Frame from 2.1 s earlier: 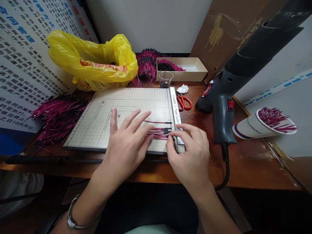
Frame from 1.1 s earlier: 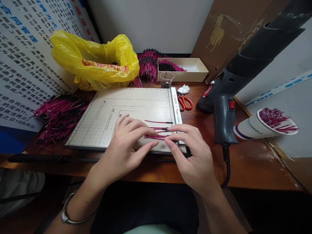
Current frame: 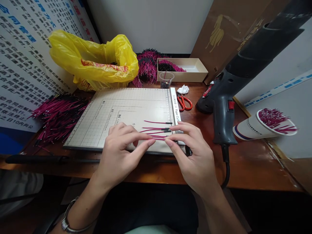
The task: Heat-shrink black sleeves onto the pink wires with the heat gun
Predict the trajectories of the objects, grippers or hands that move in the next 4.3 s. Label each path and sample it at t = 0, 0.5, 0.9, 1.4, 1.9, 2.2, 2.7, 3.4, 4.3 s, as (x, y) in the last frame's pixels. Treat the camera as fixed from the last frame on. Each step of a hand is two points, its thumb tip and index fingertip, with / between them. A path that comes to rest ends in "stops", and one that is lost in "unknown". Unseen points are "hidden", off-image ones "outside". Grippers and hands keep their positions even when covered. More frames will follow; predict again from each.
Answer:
bunch of pink wires with black sleeves: (156, 133) (156, 133) (156, 133) (158, 132) (163, 133) (162, 131) (167, 132) (163, 130) (166, 132)
left hand: (147, 135)/(151, 137) (144, 130)/(146, 135) (146, 130)/(147, 133) (154, 132)/(153, 136) (164, 139)/(162, 128) (168, 152)/(166, 133) (165, 142)/(168, 128) (169, 145)/(174, 131) (165, 135)/(167, 125)
right hand: (169, 136)/(165, 139) (168, 135)/(163, 133) (171, 132)/(168, 128) (172, 133)/(168, 133) (174, 134)/(172, 128) (179, 136)/(175, 127) (178, 141)/(175, 126) (178, 140)/(175, 125) (179, 139)/(175, 125)

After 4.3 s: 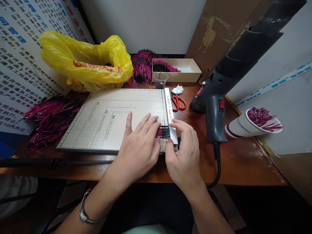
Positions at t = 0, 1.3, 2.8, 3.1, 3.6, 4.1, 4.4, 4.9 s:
bunch of pink wires with black sleeves: (159, 132) (160, 126) (162, 126) (160, 126) (149, 125) (143, 124) (143, 124) (150, 123)
left hand: (157, 135)/(161, 125) (158, 133)/(160, 119) (162, 133)/(164, 118) (161, 133)/(161, 116) (138, 135)/(137, 119) (139, 134)/(143, 122) (135, 124)/(140, 123) (136, 120)/(138, 125)
right hand: (171, 138)/(167, 125) (171, 138)/(170, 123) (169, 135)/(170, 122) (168, 135)/(170, 122) (149, 138)/(150, 121) (142, 137)/(146, 119) (140, 138)/(146, 119) (146, 130)/(151, 111)

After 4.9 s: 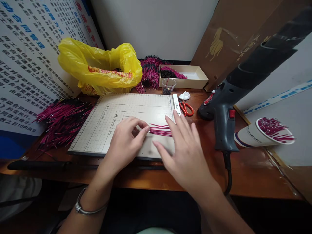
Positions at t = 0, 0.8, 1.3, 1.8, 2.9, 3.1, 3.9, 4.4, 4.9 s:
left hand: (147, 126)/(148, 131) (164, 133)/(170, 134) (156, 130)/(162, 130) (145, 130)/(150, 126) (150, 133)/(152, 128) (151, 134)/(152, 128) (150, 135)/(152, 131) (149, 134)/(151, 129) (154, 135)/(151, 123)
right hand: (158, 137)/(162, 118) (165, 128)/(172, 146) (160, 128)/(163, 143) (163, 125)/(160, 129) (172, 126)/(167, 130) (168, 128)/(166, 132) (167, 132)/(165, 138) (167, 130)/(165, 136) (168, 127)/(165, 132)

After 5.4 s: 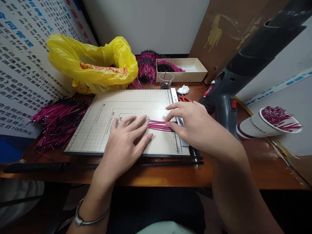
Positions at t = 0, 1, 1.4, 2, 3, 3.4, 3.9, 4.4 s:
bunch of pink wires with black sleeves: (162, 126) (163, 126) (166, 126) (157, 120) (151, 118) stops
pink wire with black sleeve: hidden hidden hidden hidden (158, 127) (154, 134) (155, 136) (154, 137)
left hand: (150, 132)/(151, 125) (156, 130)/(152, 116) (178, 139)/(174, 120) (160, 130)/(160, 112) (155, 124)/(156, 129) (151, 132)/(153, 136) stops
right hand: (167, 121)/(164, 126) (183, 120)/(178, 116) (182, 125)/(175, 115) (173, 124)/(170, 111) (175, 165)/(170, 138) (164, 185)/(166, 133) (172, 181)/(163, 138) (168, 190)/(162, 136)

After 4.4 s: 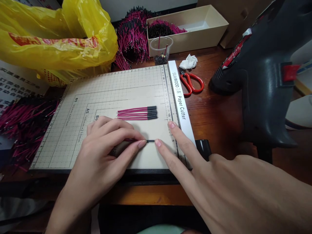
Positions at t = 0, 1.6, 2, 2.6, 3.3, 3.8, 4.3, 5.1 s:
pink wire with black sleeve: (144, 141) (145, 144) (145, 145) (139, 147) (143, 152) (136, 153) stops
pink wire with black sleeve: hidden hidden hidden hidden hidden hidden (142, 122) (142, 139)
left hand: (140, 137)/(144, 142) (140, 141)/(142, 147) (142, 141)/(144, 146) (138, 144)/(141, 149) (141, 147)/(144, 156) (138, 127)/(139, 134) (146, 118)/(145, 127) (144, 137)/(145, 144)

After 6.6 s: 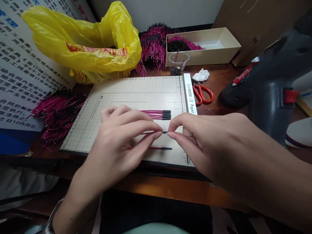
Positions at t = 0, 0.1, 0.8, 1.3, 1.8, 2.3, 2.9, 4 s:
pink wire with black sleeve: (152, 132) (151, 134) (158, 146) (149, 140) (148, 138) (150, 139) (150, 139) (155, 140)
left hand: (157, 129)/(159, 134) (158, 130)/(159, 136) (155, 142)/(159, 148) (138, 138)/(141, 142) (124, 136)/(128, 136) (126, 146)/(128, 148) (127, 145)/(130, 149) (159, 136)/(159, 140)
right hand: (179, 135)/(172, 134) (181, 133)/(173, 135) (185, 136)/(188, 153) (180, 133)/(182, 148) (175, 136)/(176, 141) (193, 134)/(209, 149) (211, 190)/(173, 157) (183, 171)/(171, 139)

